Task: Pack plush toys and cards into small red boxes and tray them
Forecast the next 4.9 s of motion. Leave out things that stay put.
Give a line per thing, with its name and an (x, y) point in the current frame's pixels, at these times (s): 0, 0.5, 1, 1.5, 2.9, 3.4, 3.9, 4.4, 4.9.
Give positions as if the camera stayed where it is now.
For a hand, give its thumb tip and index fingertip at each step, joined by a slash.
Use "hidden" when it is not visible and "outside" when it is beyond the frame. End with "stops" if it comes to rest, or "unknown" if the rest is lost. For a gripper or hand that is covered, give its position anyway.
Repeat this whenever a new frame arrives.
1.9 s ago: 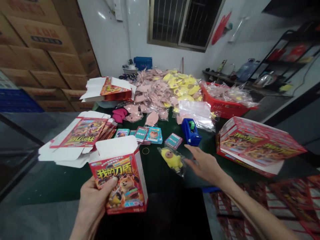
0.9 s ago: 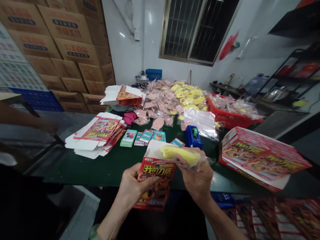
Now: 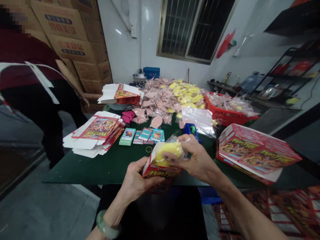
small red printed box: (160, 173) (150, 164) (140, 162) (140, 162) (126, 166) (125, 168) stops
bagged yellow plush toy: (169, 153) (154, 151) (141, 159) (134, 153) hidden hidden hidden hidden hidden
left hand: (164, 179)/(159, 168) (156, 169)/(150, 161) (150, 171)/(147, 162) (143, 162)/(137, 154) (124, 166)/(121, 165) (121, 168)/(118, 169) stops
right hand: (167, 154)/(173, 152) (161, 172)/(156, 157) (138, 171)/(147, 169) (182, 144)/(180, 139) (177, 146)/(173, 140) (162, 132)/(156, 130) (157, 142)/(159, 136) (158, 138)/(154, 136) (159, 140)/(157, 141)

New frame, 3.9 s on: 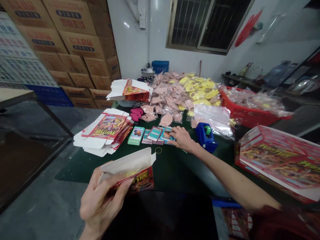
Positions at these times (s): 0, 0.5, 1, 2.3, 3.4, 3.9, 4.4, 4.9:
small red printed box: (133, 175) (132, 174) (132, 174) (156, 172) (158, 172) (158, 176) (161, 178) (156, 182)
blue picture card: (169, 134) (168, 133) (169, 135) hidden (164, 161) hidden hidden hidden
left hand: (129, 177)/(125, 179) (128, 176)/(125, 177) (129, 176)/(125, 177) (157, 173)/(136, 151) (140, 161)/(138, 149) (142, 161)/(144, 164) (147, 167)/(150, 163) (142, 167)/(149, 166)
right hand: (167, 142)/(170, 136) (169, 138)/(164, 136) (170, 140)/(167, 141) (170, 162)/(162, 155) (173, 168)/(172, 157) (178, 167)/(169, 161) (176, 173)/(172, 165) (176, 176)/(168, 169)

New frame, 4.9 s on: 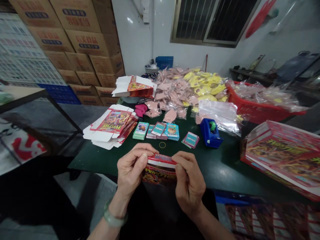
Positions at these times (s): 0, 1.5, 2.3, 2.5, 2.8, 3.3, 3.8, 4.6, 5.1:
small red printed box: (160, 171) (172, 157) stops
left hand: (146, 157)/(153, 157) (167, 160)/(170, 159) (168, 162)/(170, 160) (168, 161)/(170, 159) (168, 161)/(170, 159) (167, 158)/(165, 152) (168, 162)/(163, 153) (168, 164)/(177, 158) (170, 153)/(175, 147)
right hand: (179, 167)/(172, 159) (221, 132)/(220, 135) (222, 133)/(220, 134) (223, 136)/(221, 135) (219, 138)/(218, 137) (209, 150)/(207, 154) (185, 162)/(199, 144) (178, 161)/(189, 147) (177, 168)/(181, 155)

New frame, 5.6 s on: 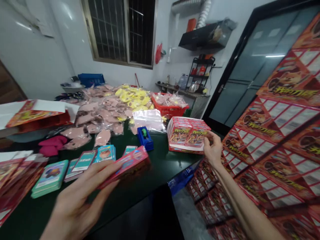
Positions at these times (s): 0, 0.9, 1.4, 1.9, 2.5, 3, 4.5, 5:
small red printed box: (127, 167) (175, 131) hidden hidden hidden hidden hidden hidden
small red printed box: (7, 172) (7, 172) (7, 172) (7, 172) hidden outside (77, 188) (78, 189)
left hand: (113, 180)/(119, 164) (172, 137)/(177, 128) unknown
right hand: (204, 138)/(206, 132) (204, 145)/(211, 138) (57, 173)/(50, 166) outside outside (12, 215)/(18, 218) (100, 164)/(96, 163) (100, 167)/(100, 165)

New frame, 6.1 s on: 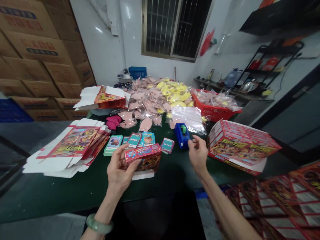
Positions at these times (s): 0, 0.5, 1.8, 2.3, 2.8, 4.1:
small red printed box: (144, 158) (143, 160) (141, 162) (145, 160) (138, 162) (137, 155)
left hand: (139, 159)/(129, 146) (139, 159)/(131, 149) (137, 163)/(134, 151) (138, 163)/(150, 152) (133, 164)/(129, 146) (121, 171)/(116, 162)
right hand: (187, 142)/(190, 136) (190, 131)/(190, 133) (144, 158)/(145, 167) (143, 162)/(145, 172) (147, 170)/(151, 172) (156, 171)/(157, 165)

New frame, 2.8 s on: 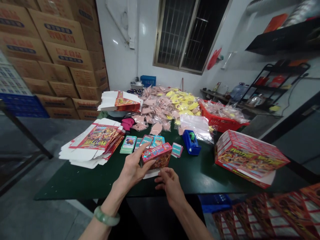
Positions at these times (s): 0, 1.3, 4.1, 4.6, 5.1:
small red printed box: (158, 157) (156, 151) (144, 167) (155, 168) (163, 166)
bagged yellow plush toy: hidden hidden (167, 162) (174, 168) (178, 151)
left hand: (153, 159)/(150, 143) (145, 163)/(138, 156) (148, 172)/(136, 169) (161, 172)/(154, 167) (168, 173)/(160, 165)
right hand: (163, 167)/(164, 170) (173, 167)/(173, 163) (170, 166)/(174, 167) (191, 166)/(188, 163) (192, 148)/(187, 152)

